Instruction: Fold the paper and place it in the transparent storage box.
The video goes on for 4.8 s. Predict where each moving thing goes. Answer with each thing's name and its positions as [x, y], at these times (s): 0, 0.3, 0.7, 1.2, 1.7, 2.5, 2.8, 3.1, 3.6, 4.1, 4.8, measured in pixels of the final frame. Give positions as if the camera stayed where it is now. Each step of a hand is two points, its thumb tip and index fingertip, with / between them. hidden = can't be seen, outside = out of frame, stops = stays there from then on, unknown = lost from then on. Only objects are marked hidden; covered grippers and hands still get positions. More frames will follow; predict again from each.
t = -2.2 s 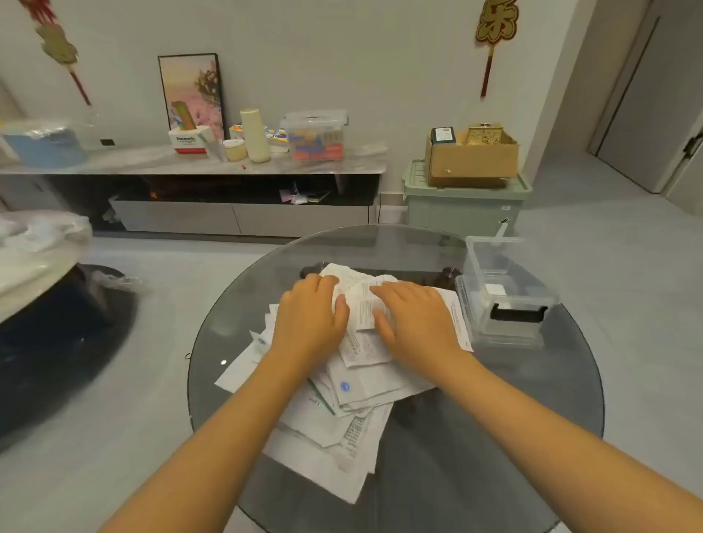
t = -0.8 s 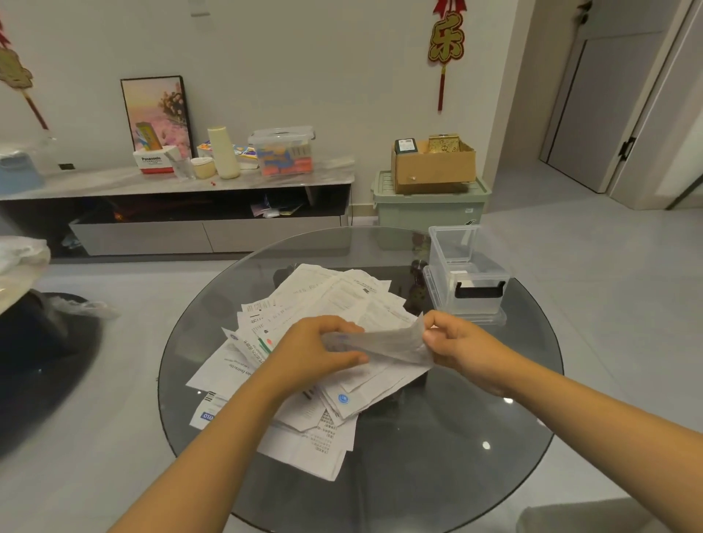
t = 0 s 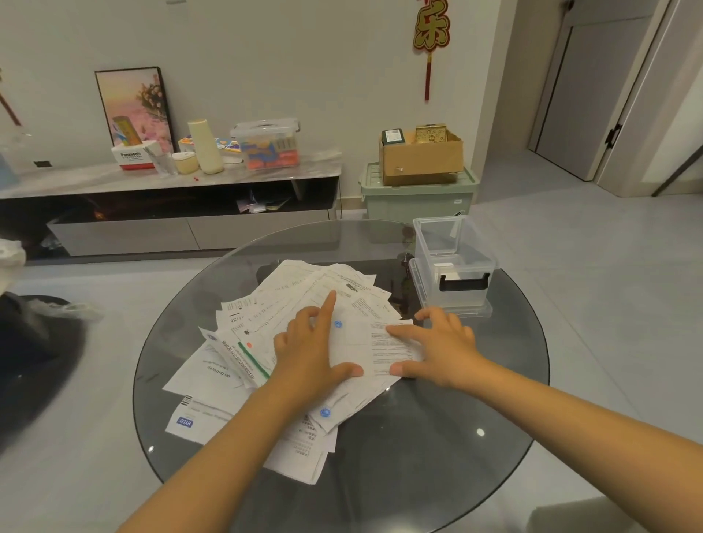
small white printed leaflet with blue logo: [368, 346] [375, 346] [378, 366] [374, 366] [375, 350] [363, 349] [369, 371] [365, 380] [358, 378] [351, 361] [363, 344]
left hand: [364, 357]/[331, 285] [358, 355]/[362, 317] [358, 349]/[367, 331] [374, 403]/[378, 355] [359, 346]/[357, 356] [345, 343]/[350, 338] [384, 378]/[360, 346] [372, 402]/[366, 349] [357, 372]/[352, 378] [350, 370]/[341, 344] [352, 352]/[340, 340]
right hand: [385, 362]/[382, 320] [398, 364]/[388, 327] [392, 396]/[386, 373] [383, 406]/[368, 371] [379, 345]/[380, 338] [373, 347]/[374, 315] [374, 374]/[382, 345] [376, 392]/[374, 353] [372, 367]/[368, 370] [357, 360]/[357, 330] [380, 333]/[383, 331]

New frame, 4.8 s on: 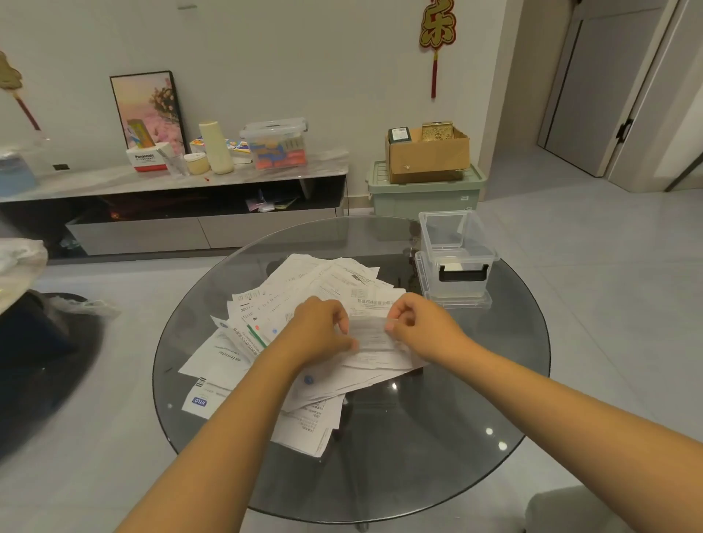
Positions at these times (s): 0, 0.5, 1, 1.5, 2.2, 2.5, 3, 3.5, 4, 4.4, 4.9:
small white printed leaflet with blue logo: [369, 333] [458, 317] [451, 317] [459, 318] stops
small white printed leaflet with red mark: [373, 307] [373, 307] [373, 307] [386, 332] [380, 351] [384, 335] [378, 339] [389, 359] [391, 356] [380, 344] [375, 347]
left hand: [359, 342]/[347, 330] [443, 319]/[443, 313] [439, 303]/[433, 295] [388, 369]/[378, 320] [388, 380]/[380, 351] [373, 338]/[369, 335] [370, 356]/[350, 301] [406, 382]/[390, 349] [384, 356]/[378, 354] [373, 345]/[365, 335] [369, 351]/[359, 330]
right hand: [385, 323]/[389, 321] [455, 320]/[457, 303] [452, 308]/[448, 295] [390, 351]/[385, 323] [398, 346]/[396, 353] [387, 337]/[393, 314] [394, 350]/[388, 317] [411, 355]/[390, 342] [403, 358]/[390, 339] [390, 342]/[387, 325] [377, 345]/[374, 315]

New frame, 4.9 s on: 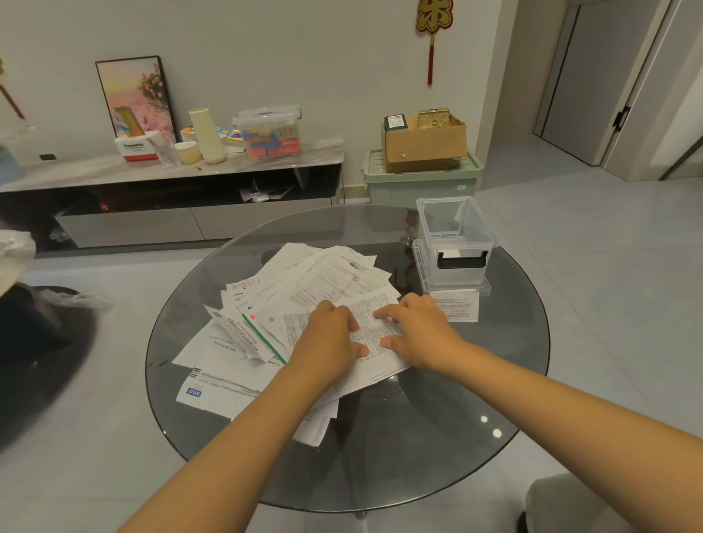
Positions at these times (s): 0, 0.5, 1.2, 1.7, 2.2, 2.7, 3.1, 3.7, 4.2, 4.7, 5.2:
small white printed leaflet with red mark: [372, 335] [386, 325] [453, 300] [447, 309] [442, 306] [450, 312] stops
medium white printed leaflet with blue logo: [346, 346] [346, 346] [346, 346] [346, 346] [346, 346] [362, 345] [357, 346] [344, 357] [336, 344] [348, 354] [356, 366]
left hand: [367, 340]/[357, 319] [377, 330]/[368, 312] [443, 312]/[448, 290] [452, 322]/[454, 303] [430, 310]/[436, 301] [392, 378]/[388, 326] [392, 376]/[373, 347] [327, 386]/[329, 384] [326, 332]/[316, 323] [339, 375]/[321, 289] [340, 364]/[353, 355]
right hand: [375, 333]/[371, 303] [397, 326]/[402, 317] [466, 292]/[464, 289] [455, 307]/[455, 291] [451, 300]/[443, 284] [410, 338]/[402, 316] [374, 378]/[365, 354] [376, 349]/[373, 354] [363, 347]/[368, 327] [371, 372]/[356, 306] [383, 380]/[366, 361]

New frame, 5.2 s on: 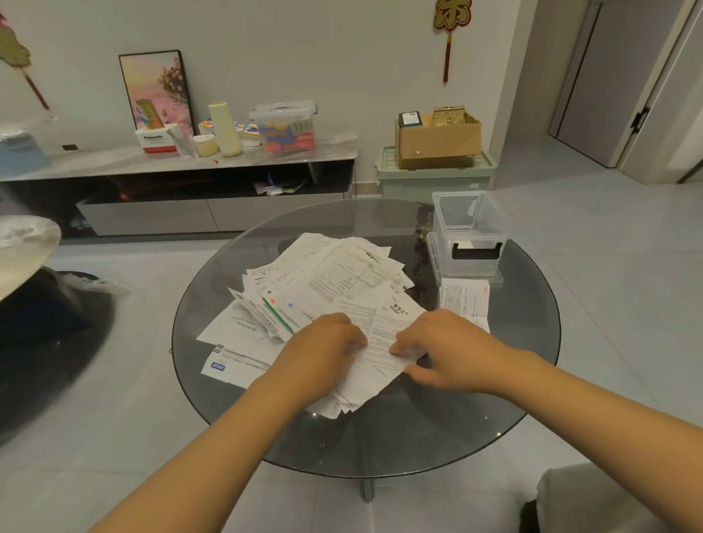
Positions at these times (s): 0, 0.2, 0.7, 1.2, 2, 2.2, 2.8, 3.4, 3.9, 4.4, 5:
medium white printed leaflet with blue logo: [376, 343] [385, 349] [376, 351] [366, 327] [362, 349] [355, 355] [370, 340] [365, 337] [372, 342] [447, 297] [516, 280]
left hand: [357, 345]/[369, 337] [378, 360]/[383, 344] [382, 348]/[372, 348] [355, 340]/[352, 317] [337, 361]/[359, 333] [346, 368]/[360, 333] [364, 341]/[357, 340] [365, 343]/[358, 314] [372, 342]/[366, 341] [422, 318]/[420, 290] [465, 321]/[465, 312]
right hand: [398, 361]/[381, 343] [398, 365]/[385, 348] [376, 344]/[376, 342] [374, 328]/[374, 298] [380, 336]/[368, 327] [364, 351]/[359, 335] [379, 338]/[393, 344] [377, 336]/[366, 318] [376, 339]/[380, 340] [458, 290]/[449, 288] [513, 277]/[504, 276]

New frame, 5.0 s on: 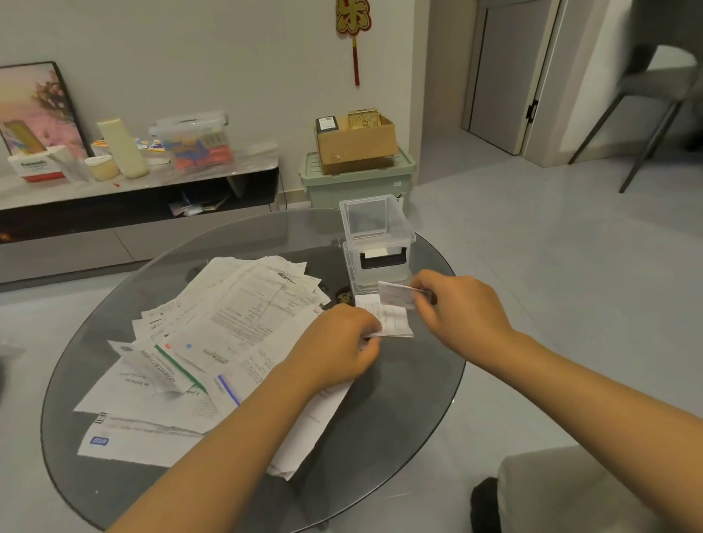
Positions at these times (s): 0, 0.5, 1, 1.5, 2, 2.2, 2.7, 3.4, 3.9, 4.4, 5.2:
medium white printed leaflet with blue logo: [402, 295] [373, 299] [377, 311] [380, 311] [366, 322] [368, 336] stops
white printed leaflet with blue stripe: [294, 390] [294, 390] [294, 390] [294, 390] [294, 390] [294, 390] [303, 380] [304, 383] [292, 390] [308, 369] [310, 369]
left hand: [378, 334]/[380, 322] [369, 311]/[360, 286] [374, 323]/[359, 282] [376, 318]/[377, 310] [360, 319]/[364, 312] [353, 348]/[341, 332] [315, 444]/[305, 357] [274, 452]/[297, 373] [271, 464]/[285, 407] [287, 370]/[271, 321] [307, 382]/[309, 355]
right hand: [415, 283]/[409, 282] [395, 299]/[378, 290] [388, 321]/[389, 294] [389, 313]/[387, 290] [373, 317]/[364, 293] [360, 333]/[351, 307] [331, 385]/[321, 358] [300, 432]/[284, 398] [308, 383]/[310, 386] [312, 378]/[321, 299] [315, 387]/[328, 386]

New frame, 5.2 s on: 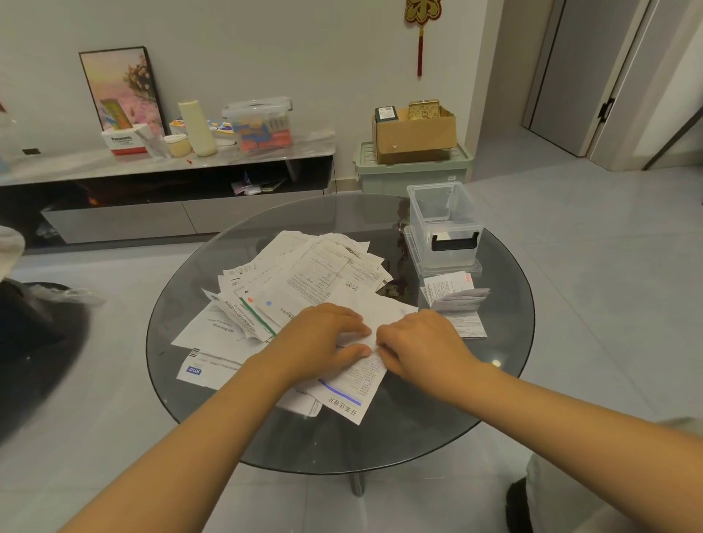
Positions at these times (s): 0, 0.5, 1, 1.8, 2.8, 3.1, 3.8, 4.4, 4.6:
small white printed leaflet with blue logo: [467, 325] [467, 325] [467, 325] [467, 325] [467, 325] [467, 325] [467, 325] [469, 322] [469, 302]
small white printed leaflet with red mark: [448, 286] [448, 286] [448, 286] [448, 286] [448, 286] [448, 286] [448, 286] [453, 281] [461, 295]
medium white printed leaflet with blue logo: [461, 299] [461, 299] [461, 299] [461, 299] [461, 299] [461, 299] [470, 304] [476, 307] [483, 287]
white printed leaflet with blue stripe: [366, 341] [371, 338] [369, 339] [374, 350] [368, 329] [373, 327] [445, 296] [474, 294] [478, 275]
left hand: [374, 346]/[374, 323] [363, 329]/[363, 332] [355, 344]/[363, 312] [377, 372]/[373, 342] [369, 335]/[369, 300] [369, 335]/[371, 303] [427, 325]/[415, 299] [460, 328]/[468, 297] [451, 299]/[460, 290]
right hand: [380, 352]/[393, 353] [374, 335]/[378, 308] [382, 329]/[367, 314] [379, 368]/[374, 360] [377, 329]/[382, 321] [375, 330]/[380, 302] [455, 287]/[457, 290] [488, 287]/[493, 292] [494, 271]/[501, 275]

